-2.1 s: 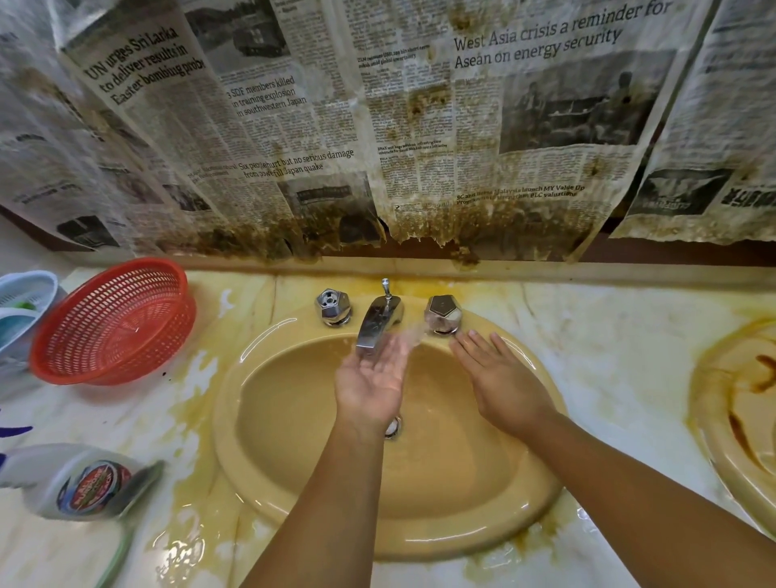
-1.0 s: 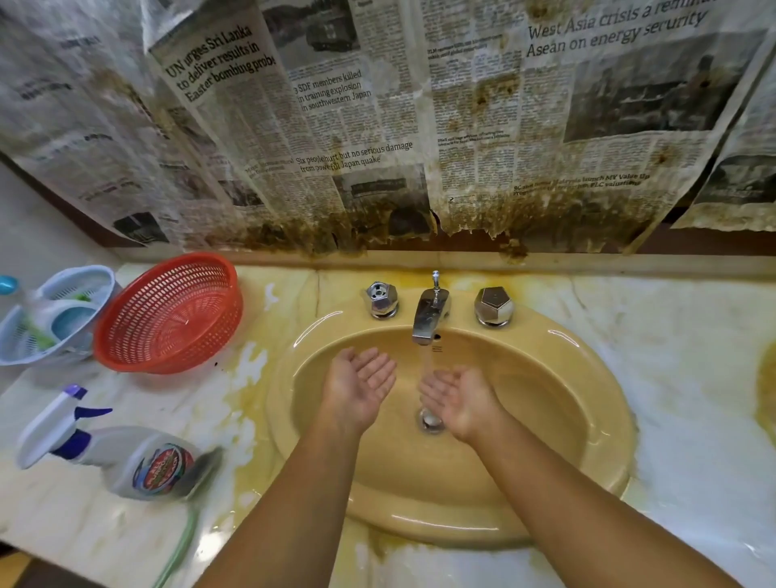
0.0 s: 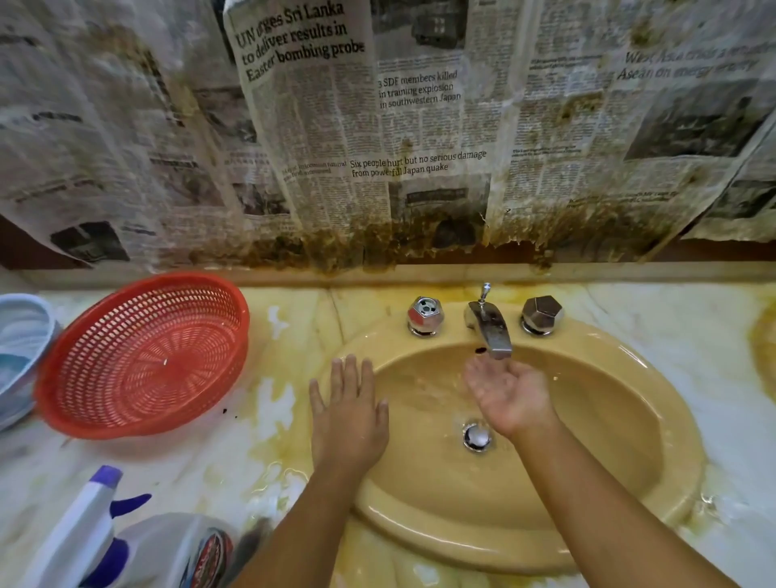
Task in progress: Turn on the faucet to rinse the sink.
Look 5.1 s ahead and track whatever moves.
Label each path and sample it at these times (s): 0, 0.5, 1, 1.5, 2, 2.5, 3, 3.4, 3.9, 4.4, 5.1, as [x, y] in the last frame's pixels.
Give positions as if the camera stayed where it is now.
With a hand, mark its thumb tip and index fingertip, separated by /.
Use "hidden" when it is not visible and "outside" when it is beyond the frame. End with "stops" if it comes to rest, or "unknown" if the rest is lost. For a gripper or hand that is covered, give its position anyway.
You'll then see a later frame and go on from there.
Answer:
left hand: [381, 398]/[363, 361] [382, 398]/[364, 358] [378, 395]/[363, 354] [379, 422]/[379, 383] [386, 453]/[381, 417] [413, 461]/[402, 424] [425, 462]/[413, 434] [436, 458]/[424, 427] [416, 374]/[398, 335] [414, 345]/[401, 315] [416, 345]/[402, 315]
right hand: [502, 367]/[473, 360] [481, 369]/[463, 361] [499, 381]/[482, 375] [499, 384]/[487, 372] [437, 513]/[426, 508] [499, 370]/[479, 368] [563, 494]/[569, 492] [517, 423]/[504, 426] [496, 374]/[489, 362] [536, 325]/[519, 302] [512, 292]/[550, 310]

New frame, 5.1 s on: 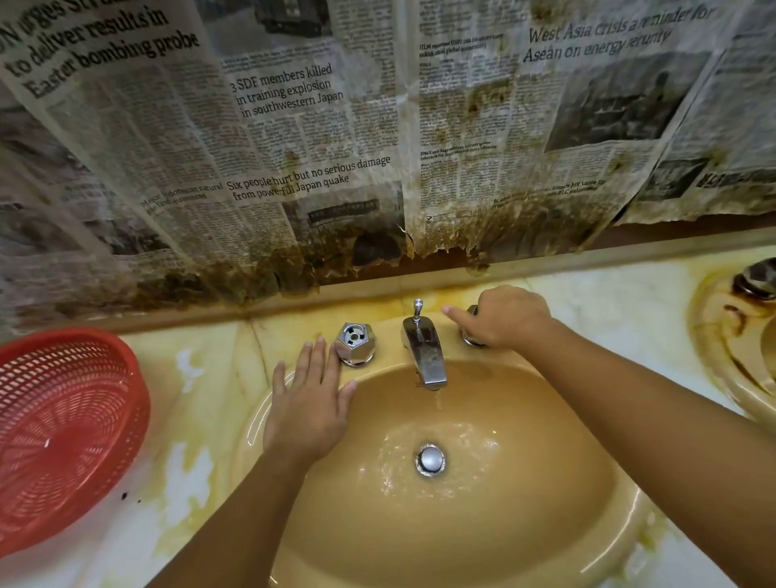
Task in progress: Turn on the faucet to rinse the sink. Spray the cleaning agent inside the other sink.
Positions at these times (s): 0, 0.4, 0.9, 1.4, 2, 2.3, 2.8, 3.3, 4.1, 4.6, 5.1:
left hand: [347, 380]/[332, 344] [349, 380]/[332, 345] [350, 379]/[332, 348] [350, 381]/[333, 346] [341, 412]/[325, 370] [375, 459]/[358, 411] outside outside outside outside outside
right hand: [446, 306]/[490, 319] [454, 329]/[469, 320] [450, 319]/[472, 315] [458, 327]/[477, 316] [460, 395]/[475, 346] [445, 451]/[447, 403] outside/[415, 587] outside outside outside outside

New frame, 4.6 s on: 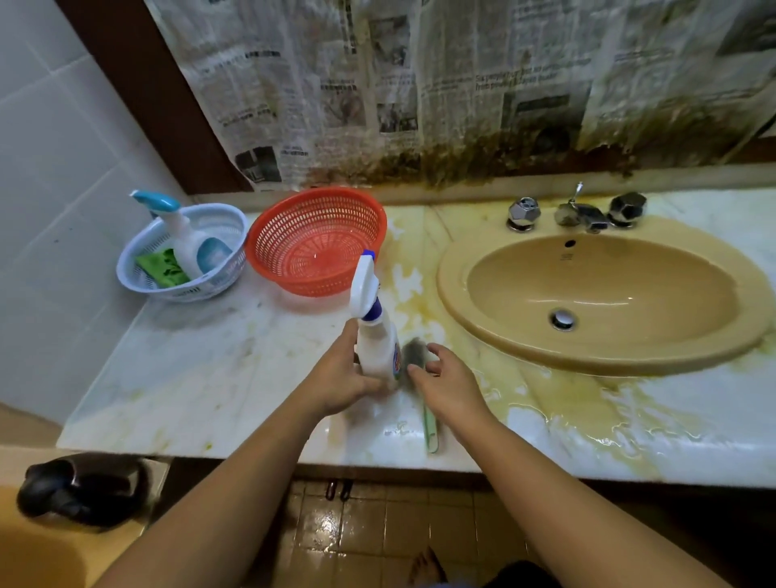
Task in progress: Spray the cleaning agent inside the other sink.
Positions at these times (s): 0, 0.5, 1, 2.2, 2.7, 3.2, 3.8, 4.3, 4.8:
white spray bottle with purple nozzle: [376, 341] [409, 316] [535, 293] outside outside outside outside outside outside
green-handled scrub brush: [423, 388] [463, 375] [619, 371] outside outside outside outside outside outside
left hand: [391, 387]/[380, 321] [431, 368]/[408, 297] [569, 358]/[549, 270] outside outside outside outside outside outside
right hand: [411, 363]/[426, 340] [457, 350]/[468, 317] [594, 337]/[605, 306] outside outside outside outside outside outside

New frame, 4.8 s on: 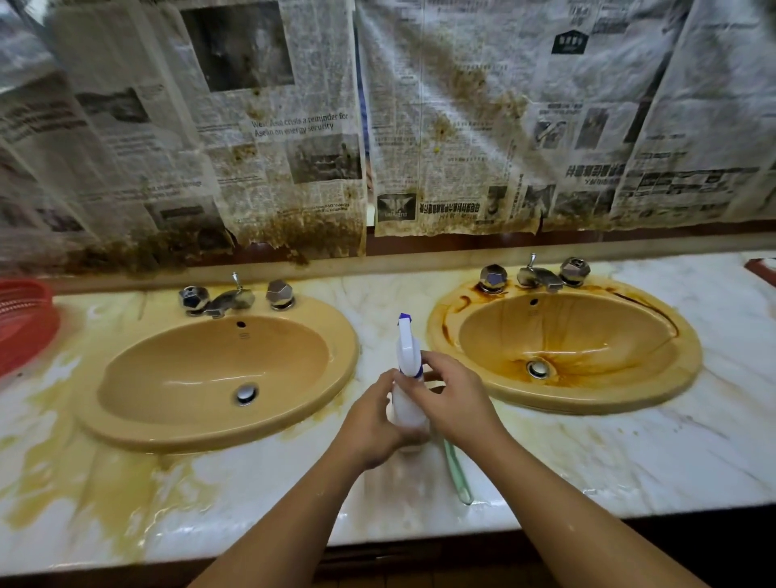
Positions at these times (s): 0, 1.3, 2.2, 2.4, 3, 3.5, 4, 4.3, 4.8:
white spray bottle with purple nozzle: [409, 390] [559, 408] [596, 400] [595, 398] [591, 386] [584, 371] [631, 364] [670, 362] [720, 373]
left hand: [430, 433]/[417, 381] [591, 446]/[545, 400] [633, 418]/[589, 405] [635, 419]/[591, 403] [621, 413]/[579, 394] [608, 402]/[571, 381] [666, 392]/[615, 373] [704, 390]/[658, 371] outside/[697, 374]
right hand: [401, 372]/[403, 358] [549, 333]/[546, 339] [565, 337]/[573, 357] [570, 337]/[567, 348] [579, 328]/[580, 347] [584, 324]/[578, 341] [628, 317]/[625, 334] [664, 313]/[657, 329] [716, 326]/[707, 341]

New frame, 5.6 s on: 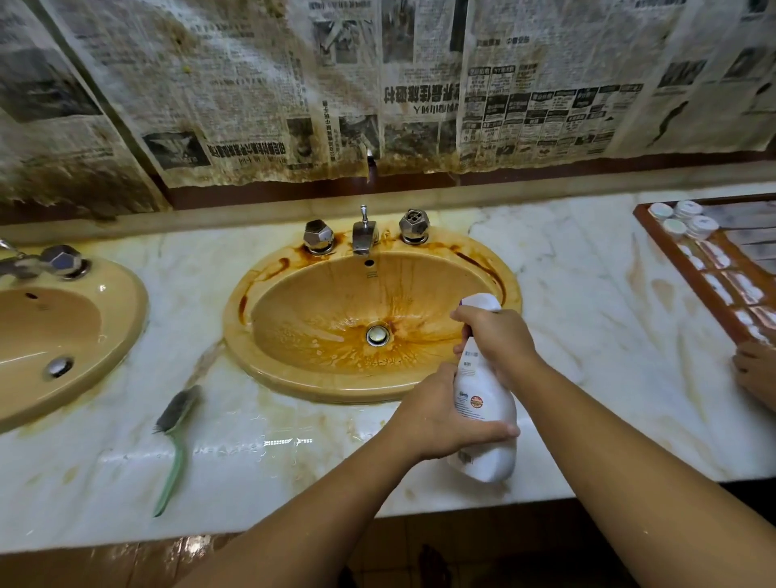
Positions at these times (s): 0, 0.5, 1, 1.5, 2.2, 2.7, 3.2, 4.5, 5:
white spray bottle with purple nozzle: [481, 394] [512, 396] [490, 394] [486, 388] [450, 399] [371, 393] [364, 413] [302, 387] [357, 376]
left hand: [520, 431]/[474, 376] [550, 421]/[502, 373] [532, 413]/[477, 374] [533, 404]/[470, 370] [488, 410]/[436, 381] [405, 404]/[361, 379] [378, 437]/[360, 398] [302, 422]/[303, 372] [359, 412]/[360, 346]
right hand: [451, 317]/[461, 335] [469, 323]/[478, 338] [429, 337]/[442, 346] [423, 328]/[437, 338] [389, 346]/[401, 357] [329, 336]/[334, 347] [341, 336]/[357, 353] [307, 318]/[313, 334] [365, 309]/[367, 323]

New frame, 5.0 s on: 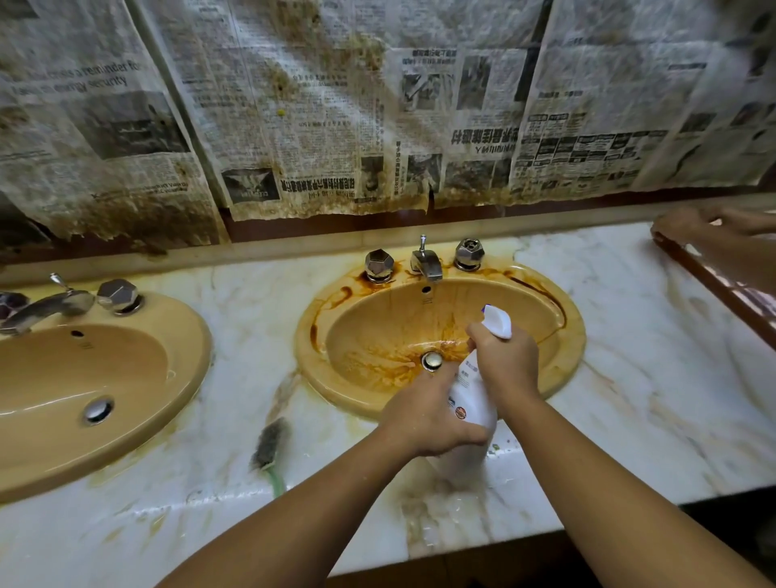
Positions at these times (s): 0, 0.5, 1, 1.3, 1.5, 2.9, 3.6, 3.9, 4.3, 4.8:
white spray bottle with purple nozzle: [472, 395] [551, 390] [530, 409] [473, 389] [441, 379] [375, 319] [363, 337] [348, 362] [357, 410] [416, 485]
left hand: [485, 430]/[467, 366] [576, 435]/[549, 384] [563, 446]/[527, 396] [502, 422]/[474, 379] [473, 406]/[444, 358] [392, 349]/[368, 322] [380, 357]/[347, 338] [370, 387]/[338, 374] [389, 434]/[345, 420] [458, 512]/[402, 501]
right hand: [473, 329]/[472, 343] [562, 337]/[554, 348] [511, 345]/[511, 362] [440, 333]/[444, 326] [408, 315]/[414, 322] [371, 258]/[376, 279] [346, 275]/[359, 287] [334, 312]/[335, 319] [328, 355]/[333, 357] [367, 418]/[374, 418]

